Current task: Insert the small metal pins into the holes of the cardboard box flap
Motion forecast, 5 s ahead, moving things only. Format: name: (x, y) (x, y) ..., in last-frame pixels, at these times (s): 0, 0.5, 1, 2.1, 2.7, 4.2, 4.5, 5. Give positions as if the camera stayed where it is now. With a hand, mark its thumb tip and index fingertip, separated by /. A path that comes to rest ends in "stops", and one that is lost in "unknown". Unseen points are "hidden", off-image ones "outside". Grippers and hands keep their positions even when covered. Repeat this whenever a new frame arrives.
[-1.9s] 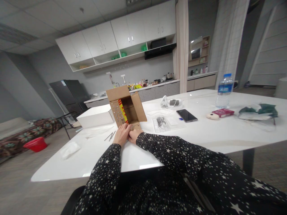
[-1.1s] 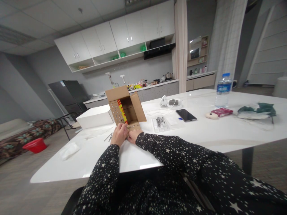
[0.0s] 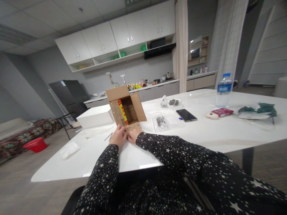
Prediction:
left hand: (125, 133)/(126, 132) (126, 135)/(127, 134) (127, 135)/(128, 134) (128, 132)/(132, 128) (130, 130)/(133, 127) (127, 129)/(128, 126) (127, 130)/(128, 128) (127, 132)/(129, 130)

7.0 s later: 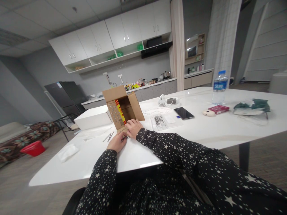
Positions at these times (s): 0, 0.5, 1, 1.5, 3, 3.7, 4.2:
right hand: (128, 131)/(126, 126) (128, 133)/(127, 130) (127, 135)/(125, 134) (128, 132)/(128, 129) (129, 127)/(126, 125) stops

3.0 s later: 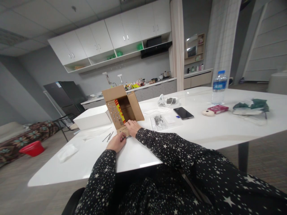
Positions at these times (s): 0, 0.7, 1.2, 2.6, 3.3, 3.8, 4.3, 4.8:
right hand: (128, 127)/(126, 125) (130, 127)/(127, 126) (130, 126)/(127, 125) (126, 134)/(124, 134) (126, 134)/(124, 134) (130, 127)/(129, 124) stops

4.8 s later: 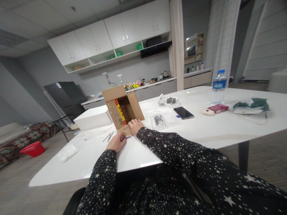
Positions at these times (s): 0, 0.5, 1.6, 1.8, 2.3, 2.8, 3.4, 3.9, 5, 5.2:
right hand: (131, 126)/(130, 125) (131, 126)/(129, 124) (131, 127)/(128, 126) (131, 126)/(128, 126) (131, 126)/(128, 126) (128, 126)/(126, 126) (126, 133)/(125, 132) (127, 139)/(132, 139) (128, 140)/(127, 140) (128, 139)/(126, 137)

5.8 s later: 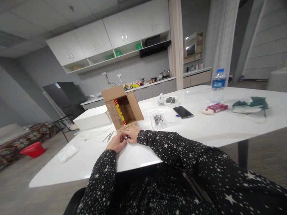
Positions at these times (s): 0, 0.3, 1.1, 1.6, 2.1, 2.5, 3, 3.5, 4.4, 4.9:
left hand: (125, 140)/(125, 140) (125, 140)/(124, 140) (124, 139)/(124, 139) (119, 132)/(119, 131) (116, 130)/(116, 130) (117, 131)/(117, 130) (119, 131)/(119, 130) (121, 131)/(122, 130) stops
right hand: (127, 140)/(125, 136) (127, 140)/(127, 137) (127, 138)/(127, 134) (128, 134)/(128, 130) (126, 140)/(129, 138) stops

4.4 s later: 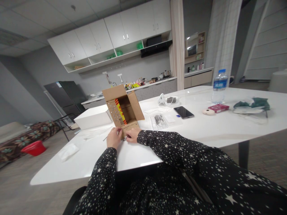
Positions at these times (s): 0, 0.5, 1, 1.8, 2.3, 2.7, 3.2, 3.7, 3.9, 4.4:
left hand: (122, 130)/(122, 130) (122, 130)/(122, 130) (124, 134)/(124, 134) (124, 137)/(125, 136) (124, 137)/(125, 137) (124, 138)/(124, 138) stops

